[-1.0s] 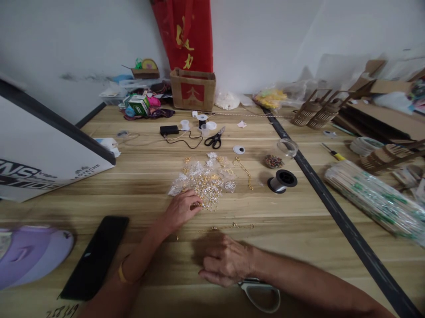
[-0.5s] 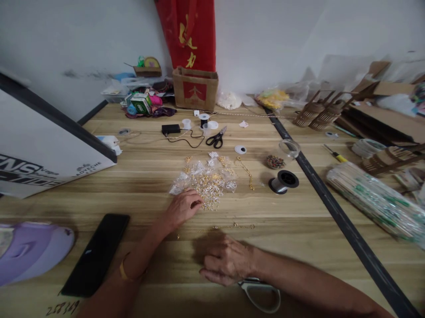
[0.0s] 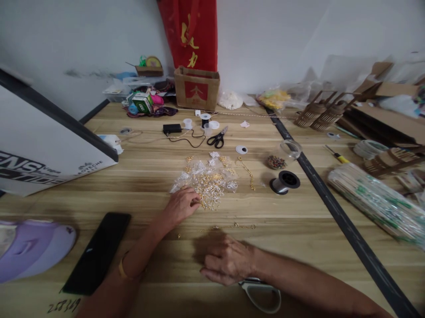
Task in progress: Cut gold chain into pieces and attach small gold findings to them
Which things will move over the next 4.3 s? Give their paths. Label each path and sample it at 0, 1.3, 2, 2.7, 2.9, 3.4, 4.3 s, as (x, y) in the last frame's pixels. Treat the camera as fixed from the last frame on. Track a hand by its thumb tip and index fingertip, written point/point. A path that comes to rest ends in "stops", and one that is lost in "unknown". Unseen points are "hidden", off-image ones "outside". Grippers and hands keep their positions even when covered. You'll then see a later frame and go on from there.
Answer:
left hand: (198, 204)/(199, 204) (206, 206)/(205, 210) (201, 200)/(202, 202) (202, 197)/(202, 196) (203, 197)/(201, 197) (203, 198)/(202, 198) (204, 203)/(206, 203)

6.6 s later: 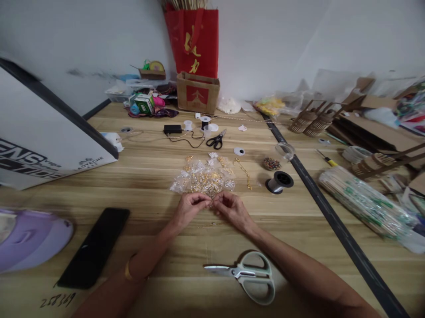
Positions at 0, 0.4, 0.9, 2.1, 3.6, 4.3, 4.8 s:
thin strand with gold beads: (214, 223) (214, 223) (214, 223) (214, 223) (231, 219) stops
left hand: (211, 203)/(211, 201) (206, 201)/(209, 200) (205, 204)/(209, 206) (216, 213)/(216, 201) (196, 214)/(197, 221) (197, 212)/(197, 218) (199, 210)/(200, 215)
right hand: (213, 203)/(215, 205) (217, 199)/(217, 201) (217, 198)/(217, 199) (213, 208)/(214, 208) (269, 202)/(268, 205) (275, 210)/(272, 211) (267, 202)/(265, 203)

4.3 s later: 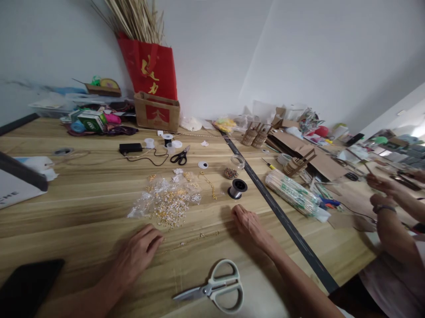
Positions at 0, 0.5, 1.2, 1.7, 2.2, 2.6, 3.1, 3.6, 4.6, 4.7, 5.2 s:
left hand: (161, 236)/(162, 243) (163, 233)/(165, 239) (165, 233)/(167, 240) (175, 233)/(178, 238) (177, 233)/(180, 239) (174, 234)/(178, 239) (174, 233)/(178, 240) (174, 233)/(177, 240) (203, 223)/(201, 230) (208, 219)/(207, 225) (223, 216)/(225, 216)
right hand: (237, 215)/(234, 217) (230, 210)/(229, 210) (235, 214)/(233, 216) (233, 213)/(232, 214) unknown

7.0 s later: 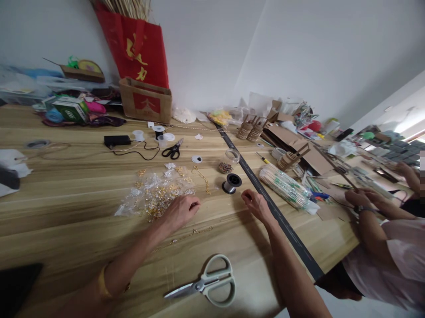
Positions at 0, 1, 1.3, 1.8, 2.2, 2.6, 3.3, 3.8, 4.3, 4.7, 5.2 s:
thin strand with gold beads: (195, 231) (193, 233) (192, 233) (192, 233) (193, 233) (189, 234) (181, 239) (173, 242) (169, 240) (166, 245) (155, 247)
left hand: (198, 206)/(201, 210) (168, 238)/(172, 242) (166, 238)/(170, 241) (166, 239)/(170, 242) (167, 239)/(170, 243) (167, 241)/(171, 243) (176, 250)/(172, 261) (171, 242)/(171, 252) (166, 236)/(163, 246) (147, 250)/(150, 254) (151, 252)/(154, 255)
right hand: (243, 197)/(241, 199) (231, 205)/(228, 209) (235, 204)/(234, 207) (248, 196)/(250, 199) (245, 169)/(247, 171) (204, 197)/(203, 198) (180, 254)/(181, 253) (179, 240)/(178, 241) (175, 235)/(173, 237) (168, 238)/(168, 240) (159, 246)/(160, 248)

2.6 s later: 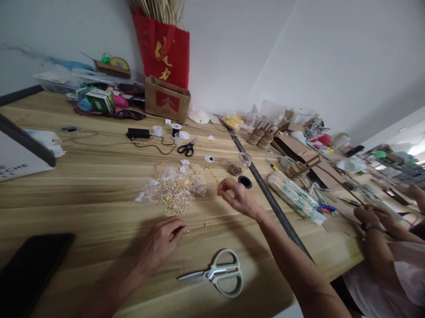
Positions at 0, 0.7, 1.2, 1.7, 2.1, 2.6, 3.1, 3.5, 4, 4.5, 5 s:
thin strand with gold beads: (206, 224) (199, 227) (193, 229) (188, 227) (184, 232) (173, 233) stops
left hand: (185, 227)/(188, 231) (195, 236)/(190, 245) (191, 229)/(189, 237) (185, 223)/(182, 232) (166, 235)/(167, 239) (168, 237)/(169, 240) (168, 238)/(166, 242) (168, 238)/(166, 242) (171, 242)/(168, 244) (170, 238)/(169, 243) (168, 236)/(167, 243)
right hand: (222, 192)/(220, 193) (199, 239)/(199, 240) (199, 227)/(197, 228) (195, 223)/(191, 224) (187, 225)/(186, 227) (178, 232)/(178, 234) (177, 236)/(176, 238) (177, 237)/(175, 238) (179, 233)/(179, 235) (178, 235)/(177, 237) (177, 237)/(176, 238)

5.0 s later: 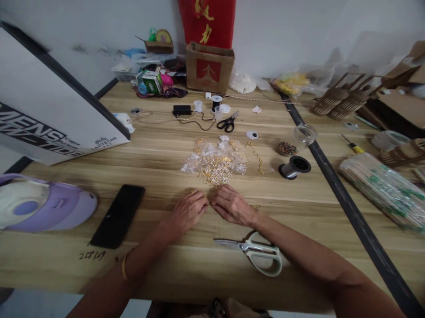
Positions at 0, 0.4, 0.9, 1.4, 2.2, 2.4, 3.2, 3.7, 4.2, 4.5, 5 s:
right hand: (214, 206)/(213, 207) (214, 206)/(214, 207) (214, 206)/(215, 207) (215, 205)/(216, 207) (215, 206)/(214, 207) (214, 206)/(215, 208) (214, 206)/(215, 207) (215, 206)/(214, 207) (218, 198)/(219, 201) (219, 197)/(219, 200) (218, 202)/(216, 203)

